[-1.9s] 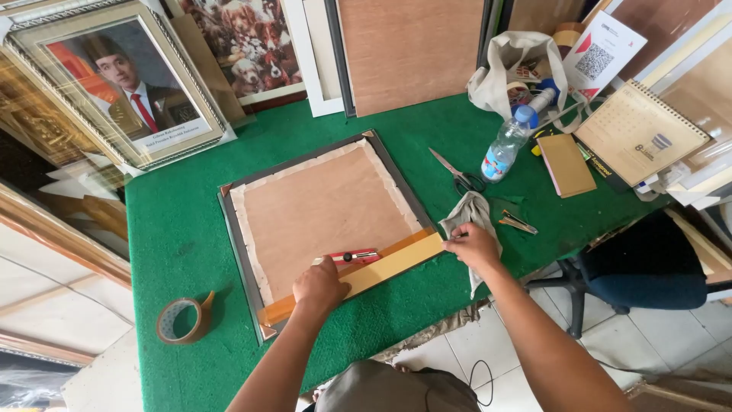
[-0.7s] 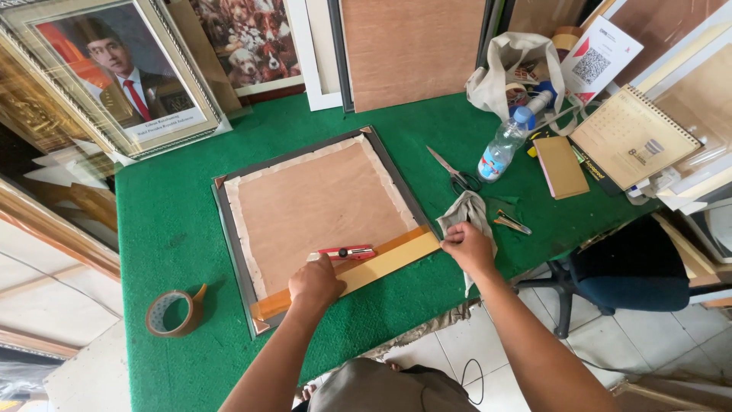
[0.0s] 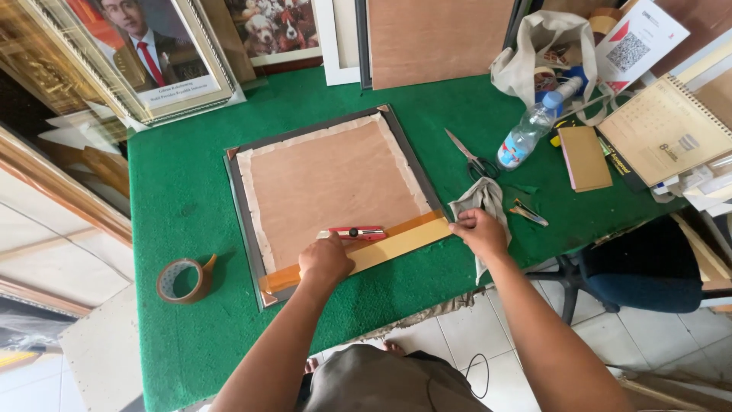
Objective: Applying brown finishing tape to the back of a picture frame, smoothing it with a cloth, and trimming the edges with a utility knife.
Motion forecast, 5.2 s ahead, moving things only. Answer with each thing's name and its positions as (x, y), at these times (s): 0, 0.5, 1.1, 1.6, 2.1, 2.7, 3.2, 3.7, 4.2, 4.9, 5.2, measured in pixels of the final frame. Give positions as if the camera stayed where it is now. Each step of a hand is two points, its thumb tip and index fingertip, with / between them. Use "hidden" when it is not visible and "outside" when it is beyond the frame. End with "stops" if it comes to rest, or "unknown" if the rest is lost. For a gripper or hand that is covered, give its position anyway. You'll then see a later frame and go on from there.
grey cloth rag: (484, 203) (484, 203) (484, 203) (468, 208) (439, 259) (431, 257) (460, 246) (464, 247) (468, 244) (440, 263) (445, 254)
left hand: (348, 260)/(334, 245) (337, 254)/(333, 247) stops
right hand: (453, 227)/(462, 216) (452, 228)/(461, 217) (453, 227)/(462, 217) (471, 215)/(480, 185) (390, 276)/(385, 250) (371, 281)/(374, 257) (430, 252)/(435, 226) (443, 252)/(446, 229) (448, 245)/(447, 227) (412, 269)/(409, 244) (417, 261)/(419, 234)

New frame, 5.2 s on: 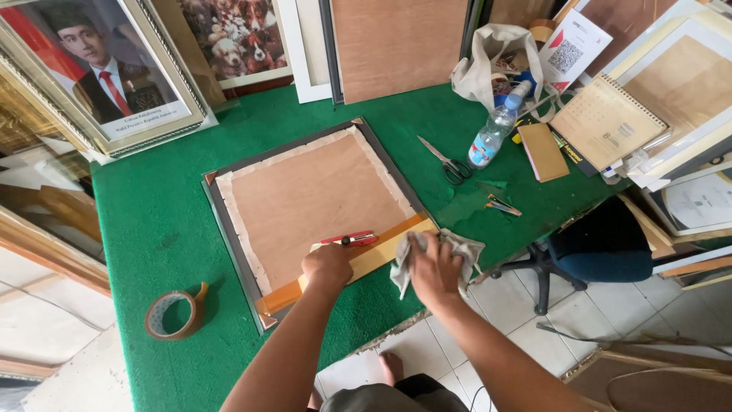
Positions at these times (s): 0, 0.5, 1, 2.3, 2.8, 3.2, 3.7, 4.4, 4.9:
grey cloth rag: (439, 252) (435, 256) (410, 264) (405, 270) (350, 294) (353, 279) (322, 293) (300, 302) (301, 302)
tan tape roll with pink core: (318, 261) (319, 261) (292, 298) (216, 330) (208, 333) (205, 334) (207, 332) (206, 332) (200, 338)
left hand: (336, 264)/(333, 262) (341, 263)/(334, 261) (320, 282)/(300, 267) (234, 325)/(237, 307) (225, 322)/(229, 317) (222, 320)/(223, 320) (232, 311)/(230, 315) (233, 314)/(230, 315) (221, 318)/(225, 318)
right hand: (414, 262)/(412, 235) (400, 273)/(391, 251) (371, 292)/(367, 261) (367, 292)/(367, 258) (315, 331)/(296, 303) (339, 313)/(315, 289) (291, 326)/(268, 307) (273, 339)/(245, 321) (272, 336)/(247, 314)

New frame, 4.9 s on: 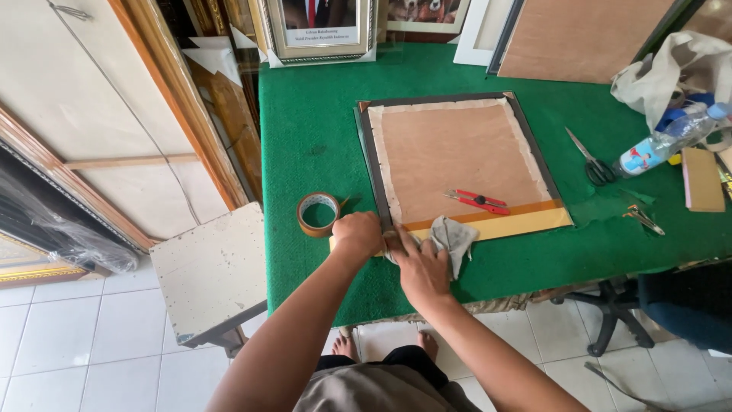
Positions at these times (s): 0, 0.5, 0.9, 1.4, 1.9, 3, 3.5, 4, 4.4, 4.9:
grey cloth rag: (446, 240) (473, 242) (486, 237) (488, 236) (532, 230) (449, 246) (478, 235) (496, 256) stops
red utility knife: (478, 200) (478, 200) (478, 200) (478, 200) (478, 200) (478, 200) (478, 200) (469, 198) (405, 243) (394, 254)
right hand: (409, 262)/(390, 235) (451, 276)/(430, 247) (466, 267)/(448, 238) (452, 252)/(435, 235) (505, 248)/(486, 228) (410, 267)/(390, 251) (443, 262)/(430, 239) (474, 206)/(476, 197) (393, 253)/(405, 260) (385, 269)/(400, 271)

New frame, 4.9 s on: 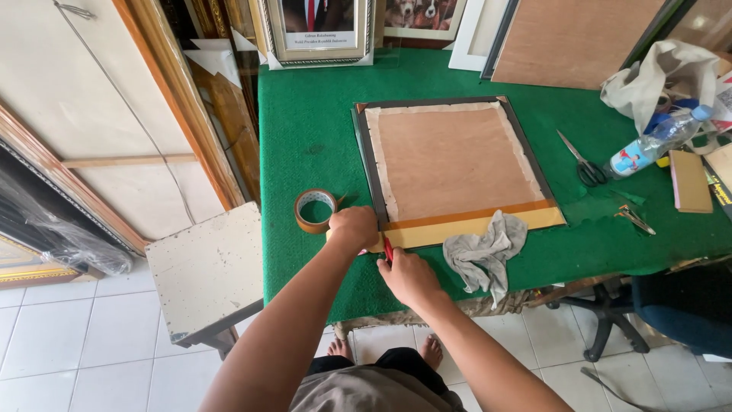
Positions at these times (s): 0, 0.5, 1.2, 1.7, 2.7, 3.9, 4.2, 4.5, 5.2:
red utility knife: (388, 250) (388, 250) (389, 248) (388, 249) (412, 278) hidden hidden (438, 285) (438, 283)
left hand: (368, 230)/(365, 231) (368, 232)/(366, 231) (368, 232)/(366, 230) (371, 233)/(367, 230) (374, 219)/(366, 192) (434, 253)/(428, 235) (431, 257)/(425, 238) (374, 291)/(377, 283) (433, 266)/(424, 241)
right hand: (379, 263)/(393, 266) (378, 262)/(393, 265) (377, 260)/(392, 264) (379, 261)/(391, 266) (404, 265)/(400, 276) (432, 270)/(438, 273) (432, 276)/(440, 276) (445, 290)/(441, 290) (434, 270)/(436, 270)

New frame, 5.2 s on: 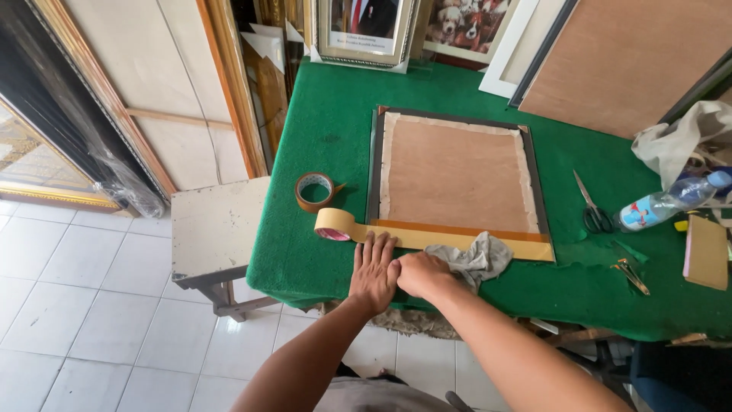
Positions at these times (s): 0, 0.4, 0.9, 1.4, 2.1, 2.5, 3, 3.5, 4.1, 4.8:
red utility knife: (390, 275) (390, 274) hidden hidden (392, 256) (340, 244) (385, 228) (370, 248) stops
tan tape roll with pink core: (334, 224) (334, 224) (334, 224) (334, 224) (334, 224) (334, 224) (338, 208) (347, 225) (342, 236) (339, 234)
left hand: (396, 263)/(395, 240) (335, 264)/(330, 254) (403, 264)/(418, 236) (403, 264)/(411, 231) (362, 267)/(357, 265) (213, 251)/(215, 249) (317, 190)/(317, 182) (348, 212)/(343, 199) (356, 211)/(357, 215) (352, 211)/(363, 210)
right hand: (395, 267)/(401, 269) (395, 279)/(395, 280) (400, 268)/(407, 274) (403, 267)/(410, 276) (379, 269)/(382, 270) (320, 254)/(324, 257) (360, 226)/(370, 224) (353, 245)/(360, 253) stops

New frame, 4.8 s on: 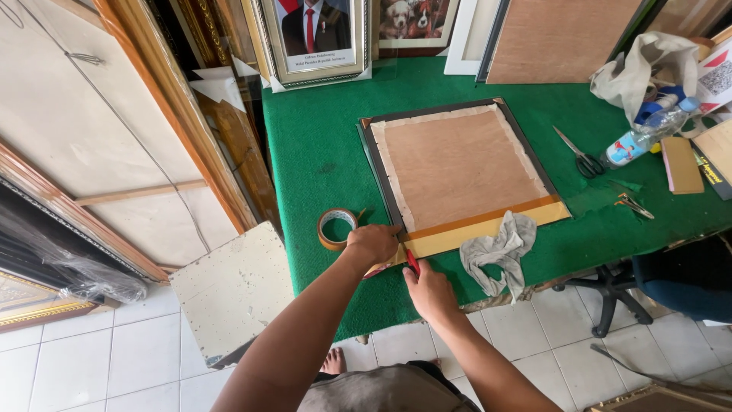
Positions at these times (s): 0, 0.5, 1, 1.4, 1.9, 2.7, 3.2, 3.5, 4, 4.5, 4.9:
grey cloth rag: (500, 251) (500, 251) (500, 251) (500, 251) (500, 251) (485, 239) (445, 254) (449, 252) (470, 236) (431, 245) (505, 225)
red utility knife: (413, 262) (413, 261) (426, 287) (424, 243) (390, 237) (373, 247) stops
tan tape roll with pink core: (375, 259) (376, 259) (373, 260) (362, 278) (370, 272) (350, 267) stops
left hand: (392, 236)/(397, 230) (391, 238)/(400, 229) (391, 246)/(397, 227) (385, 274)/(386, 244) (375, 286)/(371, 249) (414, 293)/(415, 257) (415, 289)/(412, 257) (411, 288)/(409, 257) (416, 293)/(411, 255) (420, 295)/(415, 257) (446, 287)/(424, 249)
right hand: (406, 271)/(413, 272) (405, 271)/(413, 275) (416, 295)/(422, 299) (413, 253)/(423, 254) (372, 245)/(381, 266) (476, 256)/(476, 232) (445, 273)/(419, 259) (460, 268)/(434, 255) (477, 260)/(461, 236) (427, 260)/(411, 241) (515, 243)/(504, 223)

